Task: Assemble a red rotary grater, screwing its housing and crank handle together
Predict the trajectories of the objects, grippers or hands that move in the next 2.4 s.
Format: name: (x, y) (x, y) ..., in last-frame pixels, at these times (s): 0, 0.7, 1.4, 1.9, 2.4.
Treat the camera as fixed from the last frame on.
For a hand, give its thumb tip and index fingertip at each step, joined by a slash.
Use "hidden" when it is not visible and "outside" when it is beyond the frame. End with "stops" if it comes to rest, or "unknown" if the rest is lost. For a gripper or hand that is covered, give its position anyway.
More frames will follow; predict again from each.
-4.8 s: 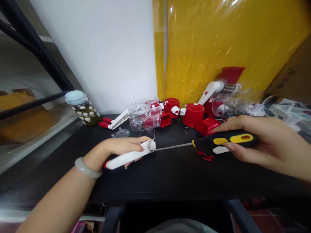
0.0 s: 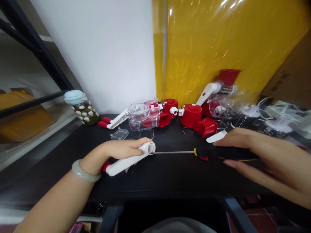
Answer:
white crank handle with red knob: (130, 161) (136, 147) (173, 98) (170, 106) (163, 138)
black and yellow screwdriver: (207, 153) (299, 126) (236, 143) (206, 127) outside
left hand: (143, 155)/(154, 146) (127, 163)/(142, 153) (150, 120)/(135, 93) (172, 116)/(175, 118) (167, 130)/(173, 139)
right hand: (239, 149)/(241, 129) (255, 102)/(259, 92) (192, 133)/(200, 124) (192, 136)/(200, 132) unknown

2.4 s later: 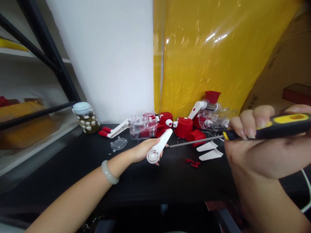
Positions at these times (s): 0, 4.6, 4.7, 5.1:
white crank handle with red knob: (160, 145) (139, 109) (129, 105) (115, 119)
black and yellow screwdriver: (243, 133) hidden (218, 105) (166, 130)
left hand: (163, 138)/(168, 146) (137, 104)/(146, 109) (127, 101)/(136, 104) (114, 116)/(118, 120)

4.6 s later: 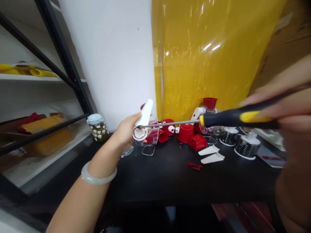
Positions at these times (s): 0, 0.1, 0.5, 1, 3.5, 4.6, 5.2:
white crank handle with red knob: (144, 118) (136, 115) (124, 127) (128, 127) (133, 130) (129, 132) (131, 133)
black and yellow screwdriver: hidden (194, 115) (167, 135) (171, 142) hidden (164, 126) (165, 130)
left hand: (142, 114)/(150, 118) (134, 112)/(141, 114) (124, 125)/(126, 128) (128, 127)/(130, 132) (131, 129)/(134, 132) (127, 131)/(131, 130) (130, 132)/(133, 132)

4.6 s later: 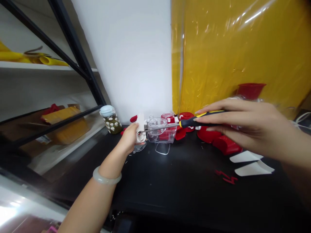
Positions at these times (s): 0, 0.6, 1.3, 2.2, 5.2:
black and yellow screwdriver: (190, 122) (190, 128) (192, 125) (197, 131) (210, 128)
left hand: (138, 124)/(143, 124) (141, 126)/(145, 125) (140, 125)/(143, 124) (141, 124)/(144, 124) (139, 122)/(145, 116)
right hand: (214, 125)/(200, 123) (204, 130)/(195, 125) (214, 129)/(206, 117) (209, 134)/(207, 117) (239, 142)/(230, 131)

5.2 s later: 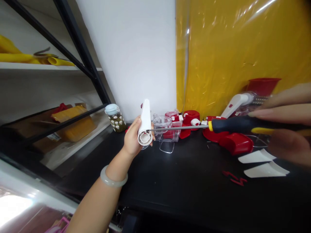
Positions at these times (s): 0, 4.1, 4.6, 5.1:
black and yellow screwdriver: (221, 126) hidden hidden (204, 125)
left hand: (143, 119)/(150, 113) (142, 120)/(144, 120) stops

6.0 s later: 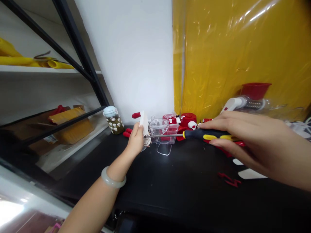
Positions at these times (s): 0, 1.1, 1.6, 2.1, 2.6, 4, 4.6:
black and yellow screwdriver: (194, 135) (190, 127) (187, 126) (188, 127) (189, 128) (191, 130) (192, 132)
right hand: (213, 144)/(202, 132) (207, 131)/(208, 123) (211, 130)/(201, 120) (218, 129)/(202, 130) (215, 131)/(202, 129) (209, 132)/(205, 118) (211, 140)/(208, 129)

